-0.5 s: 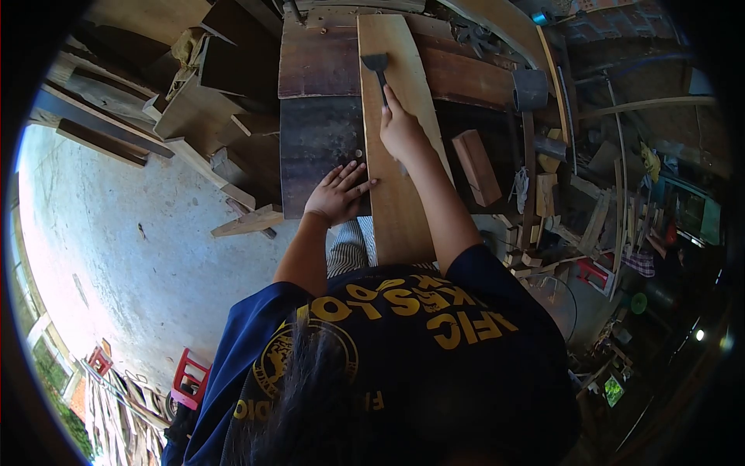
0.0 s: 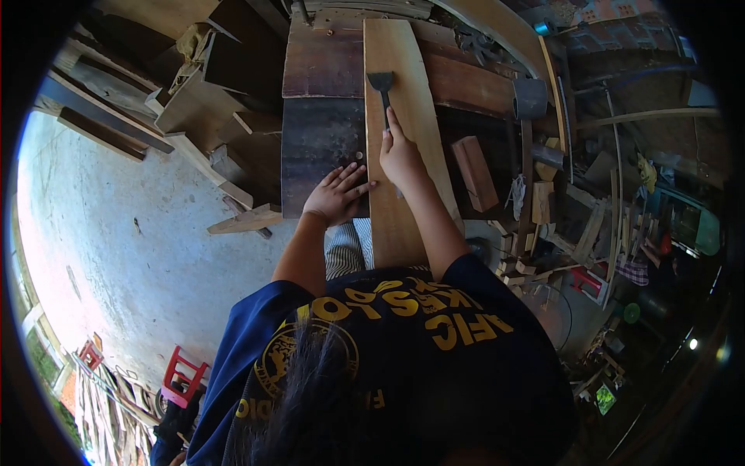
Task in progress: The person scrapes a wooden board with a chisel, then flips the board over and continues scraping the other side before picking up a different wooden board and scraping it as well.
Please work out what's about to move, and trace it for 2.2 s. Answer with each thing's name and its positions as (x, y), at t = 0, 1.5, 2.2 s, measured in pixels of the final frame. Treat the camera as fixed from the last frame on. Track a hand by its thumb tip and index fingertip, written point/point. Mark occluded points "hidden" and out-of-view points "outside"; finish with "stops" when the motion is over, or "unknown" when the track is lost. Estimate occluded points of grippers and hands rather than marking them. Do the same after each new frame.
dark wide-bladed scraper chisel: (383, 90) (415, 202) (425, 246)
left hand: (355, 199)/(375, 182) (353, 201)/(375, 181) (361, 248)/(359, 236)
right hand: (384, 132)/(392, 108) (425, 249)/(428, 224) (431, 283)/(434, 261)

